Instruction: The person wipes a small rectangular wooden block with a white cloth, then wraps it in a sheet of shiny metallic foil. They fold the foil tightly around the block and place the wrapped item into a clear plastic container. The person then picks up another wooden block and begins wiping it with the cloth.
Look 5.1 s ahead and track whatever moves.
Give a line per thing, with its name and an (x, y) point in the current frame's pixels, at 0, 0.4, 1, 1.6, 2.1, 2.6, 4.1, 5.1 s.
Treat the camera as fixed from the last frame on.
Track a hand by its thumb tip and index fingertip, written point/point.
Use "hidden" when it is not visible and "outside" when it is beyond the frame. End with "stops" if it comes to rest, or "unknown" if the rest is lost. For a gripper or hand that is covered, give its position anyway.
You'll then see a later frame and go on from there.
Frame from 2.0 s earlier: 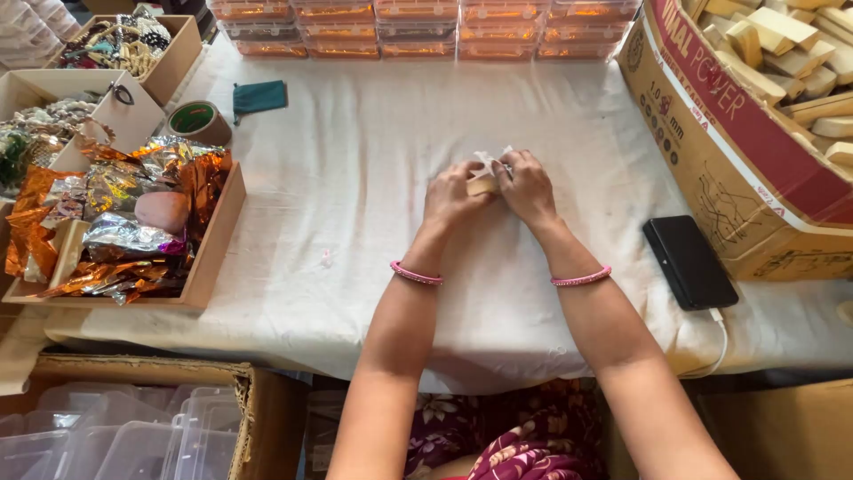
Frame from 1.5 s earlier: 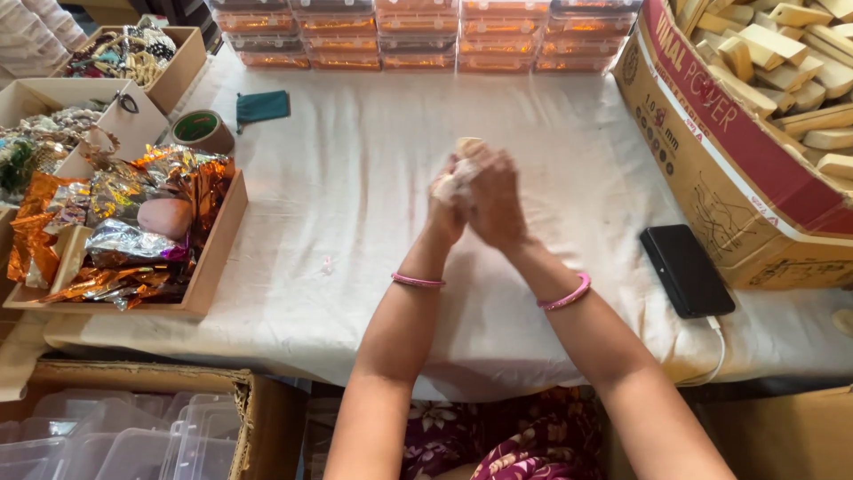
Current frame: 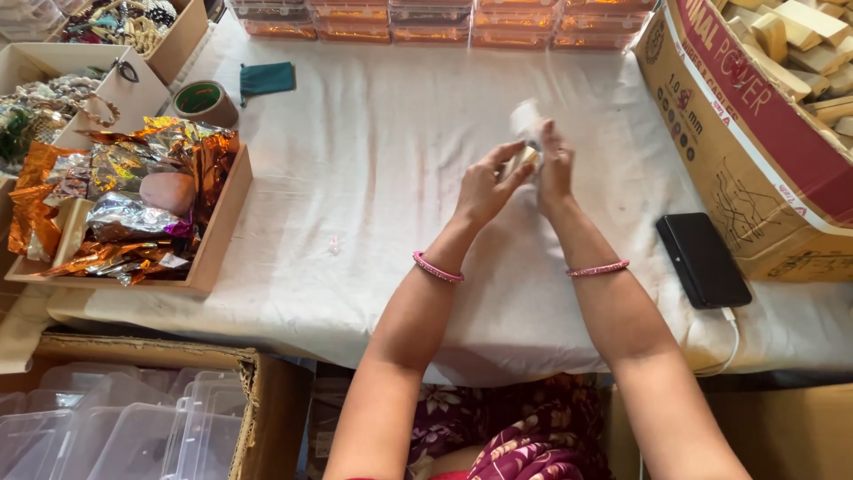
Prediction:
small wooden block: (520, 163) (524, 167) (506, 191) (503, 184) (473, 149) (508, 155) hidden (517, 161)
white cloth: (528, 123) (526, 136) (528, 129) (510, 140) (496, 190) (522, 134) (511, 132) (521, 129)
left hand: (529, 167)/(519, 142) (534, 173)/(527, 150) (509, 161)/(515, 145) (516, 203)/(503, 170) (460, 135)/(458, 120) (508, 153)/(501, 137) (489, 148)/(490, 130) (521, 165)/(513, 137)
right hand: (553, 122)/(542, 125) (551, 126)/(522, 133) (523, 138)/(520, 129) (524, 137)/(527, 140) (490, 148)/(496, 171) (539, 144)/(537, 134) (511, 155)/(517, 139) (542, 136)/(517, 134)

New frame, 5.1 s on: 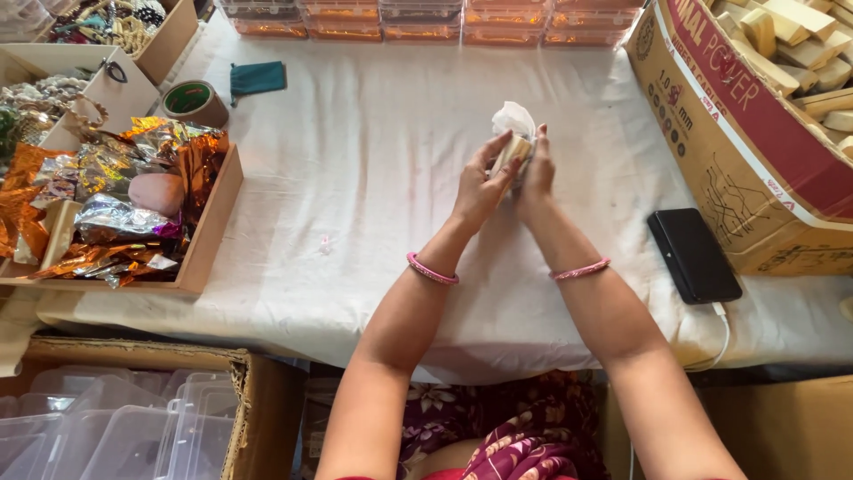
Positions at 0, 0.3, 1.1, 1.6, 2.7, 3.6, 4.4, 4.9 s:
small wooden block: (510, 156) (459, 135) hidden hidden (498, 163) hidden hidden (499, 167)
white cloth: (514, 124) (475, 138) (449, 134) (476, 126) (501, 127) (474, 129) (474, 124) (523, 111)
left hand: (514, 160)/(506, 132) (457, 140)/(440, 115) (440, 138)/(428, 118) (461, 146)/(459, 125) (502, 156)/(499, 145) (479, 152)/(481, 137) (464, 140)/(481, 132) (490, 147)/(505, 148)
right hand: (536, 130)/(511, 128) (482, 158)/(467, 149) (465, 161)/(467, 142) (482, 150)/(486, 131) (510, 129)/(508, 132) (480, 147)/(486, 124) (476, 149)/(478, 123) (529, 125)/(518, 126)

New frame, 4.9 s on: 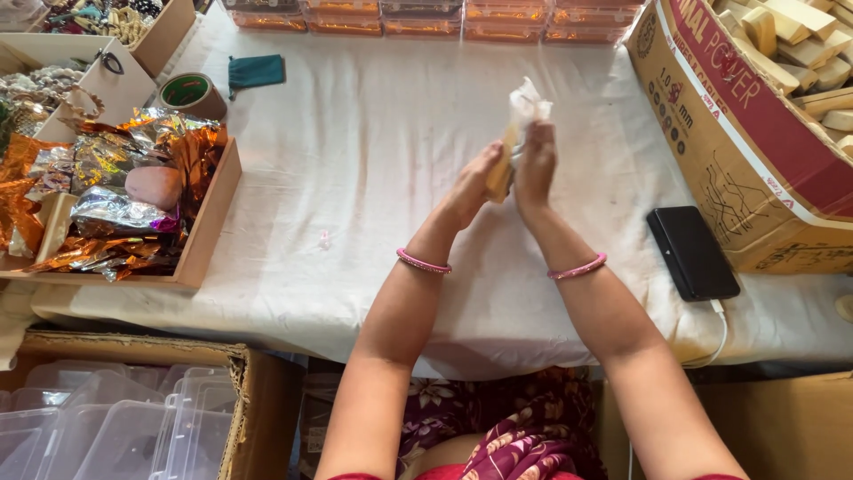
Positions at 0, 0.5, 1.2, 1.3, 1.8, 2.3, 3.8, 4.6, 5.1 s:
small wooden block: (503, 167) (502, 177) (501, 173) (503, 173) (515, 177) hidden (452, 147) (463, 150) (489, 176)
white cloth: (528, 111) (526, 114) (529, 110) (512, 110) (536, 117) (468, 122) (480, 150) (482, 143) (502, 144)
left hand: (495, 146)/(508, 148) (500, 152)/(513, 143) (494, 145)/(508, 137) (482, 145)/(496, 132) (521, 163)/(526, 146) (440, 127)/(471, 123) (446, 135)/(455, 129) (458, 132)/(463, 120) (492, 187)/(482, 149)
right hand: (534, 124)/(523, 126) (528, 126)/(531, 106) (523, 126)/(535, 103) (505, 134)/(525, 109) (561, 115)/(539, 116) (462, 165)/(469, 129) (472, 161)/(475, 145) (480, 159)/(479, 140) (500, 152)/(510, 138)

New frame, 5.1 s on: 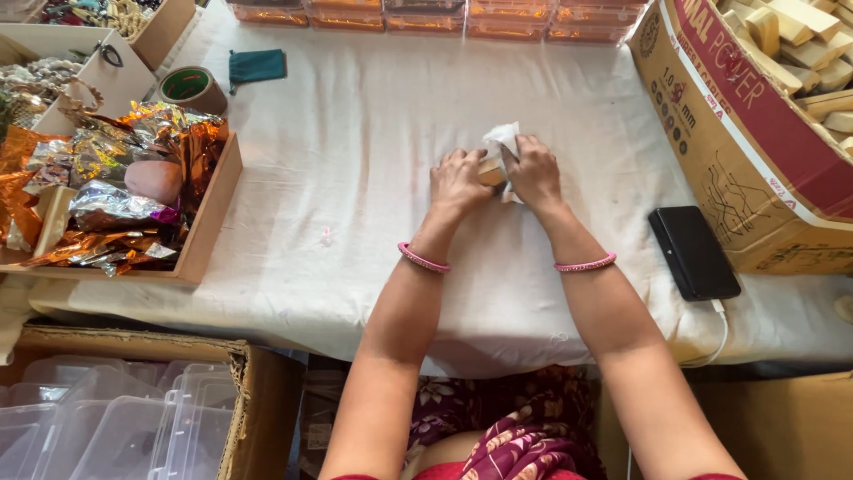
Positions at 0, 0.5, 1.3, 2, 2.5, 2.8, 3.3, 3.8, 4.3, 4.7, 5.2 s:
small wooden block: (490, 175) (459, 139) (486, 136) (463, 139) (497, 164) (486, 173) (481, 141) (442, 132) (499, 180) (483, 127) (518, 149)
white cloth: (504, 143) (481, 150) (507, 127) (458, 195) (507, 128) (491, 136) (478, 154) (438, 149) (516, 129) (502, 119) (548, 119)
left hand: (493, 186)/(485, 147) (456, 124)/(459, 117) (480, 135)/(474, 114) (447, 131)/(458, 122) (505, 178)/(479, 116) (500, 191)/(473, 130) (461, 127)/(475, 120) (433, 138)/(451, 129) (508, 154)/(515, 144) (474, 135)/(469, 111) (521, 164)/(516, 126)
right hand: (502, 150)/(512, 137) (480, 166)/(494, 165) (496, 147)/(499, 135) (471, 188)/(457, 182) (521, 133)/(527, 118) (491, 145)/(503, 145) (483, 155)/(487, 145) (458, 172)/(449, 142) (517, 138)/(515, 127) (488, 144)/(498, 131) (558, 117)/(551, 129)

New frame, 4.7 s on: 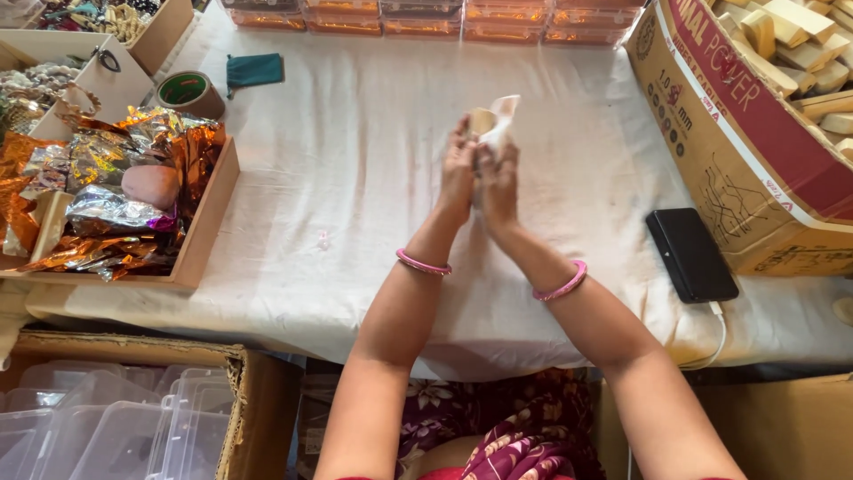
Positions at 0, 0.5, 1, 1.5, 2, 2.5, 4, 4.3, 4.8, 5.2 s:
small wooden block: (481, 131) (516, 153) (467, 149) (478, 183) (461, 173) (444, 162) (445, 156) (445, 157) (438, 166) (479, 139)
small wooden block: hidden hidden (503, 200) (484, 191) (466, 182) (447, 173) (447, 166) (446, 166) (439, 180) (476, 148)
white cloth: (500, 123) (546, 123) (502, 150) (498, 120) (548, 143) stops
silver foil sheet with purple edge: (120, 211) (120, 211) (120, 211) (120, 211) (120, 211) (120, 211) (132, 190) (42, 60) (373, 118) (429, 114)
left hand: (473, 139)/(468, 115) (519, 168)/(514, 130) (485, 151)/(456, 128) (484, 144)/(500, 144) (490, 167)/(490, 153) (409, 133)/(394, 114) (104, 180)/(100, 179) (34, 79)/(34, 93) (363, 104)/(368, 103) (397, 120)/(389, 109)
right hand: (486, 148)/(496, 135) (556, 121)/(549, 133) (492, 152)/(496, 154) (499, 149)/(504, 126) (495, 156)/(489, 123) (467, 160)/(459, 143) (468, 153)/(464, 137) (466, 154)/(462, 138) (438, 179)/(443, 140) (470, 148)/(488, 133)

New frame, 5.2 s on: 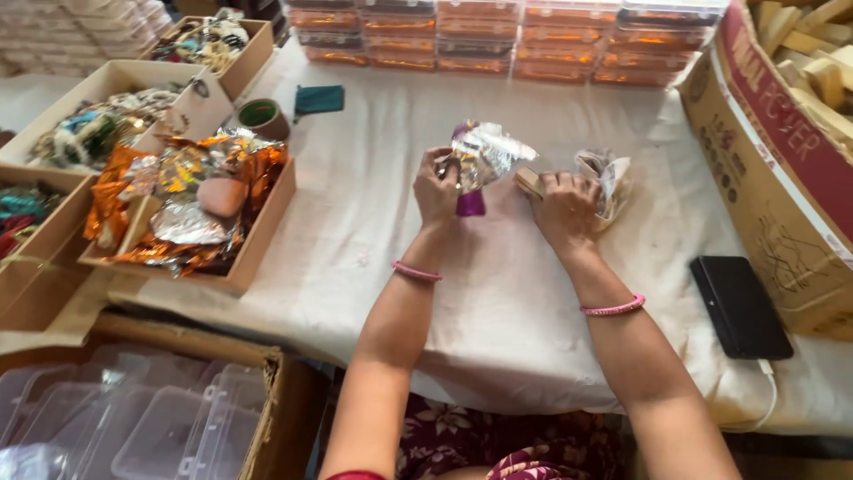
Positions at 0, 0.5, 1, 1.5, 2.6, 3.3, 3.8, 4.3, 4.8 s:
small wooden block: (532, 181) (529, 192) (527, 202) (529, 199) (551, 187) (559, 180) (557, 186) (513, 187) (514, 215)
small wooden block: (528, 189) (524, 199) (519, 208) hidden (543, 198) (551, 188) (551, 194) (508, 193) (500, 229)
silver foil sheet with purple edge: (484, 157) (531, 167) (468, 168) (492, 173) (476, 182) (477, 181) (488, 193) (513, 203) (509, 193)
left hand: (453, 161)/(447, 150) (506, 200)/(498, 162) (464, 200)/(464, 193) (495, 224)/(497, 201) (487, 214)/(470, 202) (499, 218)/(482, 193) (502, 229)/(482, 207) (530, 251)/(496, 178) (501, 226)/(481, 166)
right hand: (522, 189)/(541, 176) (526, 193)/(528, 183) (516, 214)/(528, 193) (522, 211)/(533, 197) (541, 210)/(561, 186) (547, 199)/(568, 182) (543, 204)/(566, 179) (514, 205)/(536, 179) (523, 234)/(519, 202)

